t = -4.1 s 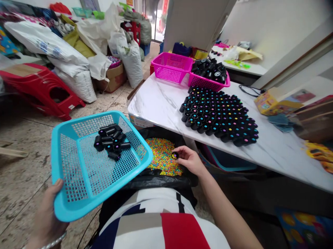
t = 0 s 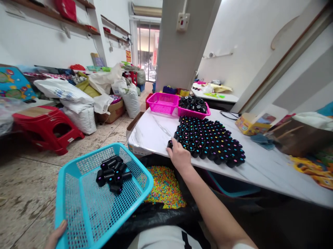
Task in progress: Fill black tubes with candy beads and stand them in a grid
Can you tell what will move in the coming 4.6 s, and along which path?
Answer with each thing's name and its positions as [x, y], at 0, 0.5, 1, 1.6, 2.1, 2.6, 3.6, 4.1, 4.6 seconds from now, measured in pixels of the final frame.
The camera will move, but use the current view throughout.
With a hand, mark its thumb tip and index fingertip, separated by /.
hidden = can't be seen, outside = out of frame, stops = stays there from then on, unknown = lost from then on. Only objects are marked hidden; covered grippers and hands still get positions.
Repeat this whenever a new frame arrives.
blue plastic basket: hidden hidden [113, 197] [97, 210] [122, 210] [121, 213] [116, 221] [154, 223] outside
bunch of loose black tubes: hidden hidden [120, 175] [114, 177] [129, 185] [140, 184] [156, 182] stops
black-lined bin of candy beads: [164, 190] [164, 190] [164, 190] [164, 190] [164, 190] [164, 190] [164, 190] [164, 190] [143, 199]
right hand: [169, 148]/[171, 140] [161, 151]/[161, 142] [144, 171]/[140, 168] [130, 187]/[122, 179] [155, 226]/[151, 205] unknown

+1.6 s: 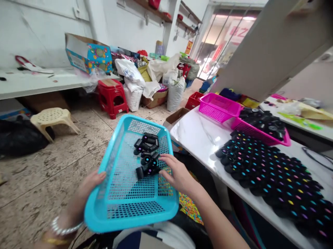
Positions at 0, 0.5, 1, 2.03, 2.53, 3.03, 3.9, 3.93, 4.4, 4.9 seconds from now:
blue plastic basket: [135, 174] [156, 188] [157, 190] [159, 197] [199, 228] outside hidden hidden hidden hidden
bunch of loose black tubes: [148, 155] [159, 169] [166, 173] [178, 180] [178, 180] [178, 180] [178, 180] [178, 180] [181, 184] [162, 182]
black-lined bin of candy beads: [190, 206] [190, 206] [190, 206] [190, 206] [190, 206] [174, 190] [183, 187] [182, 186] [177, 184] [175, 183]
left hand: [108, 171]/[116, 167] [141, 138]/[140, 142] [148, 158]/[148, 157] unknown
right hand: [162, 172]/[157, 160] [176, 221]/[177, 200] unknown

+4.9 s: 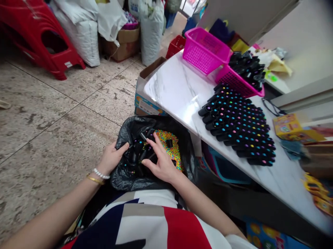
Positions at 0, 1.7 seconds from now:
right hand: [145, 159]/[149, 138] [171, 149]/[167, 145]

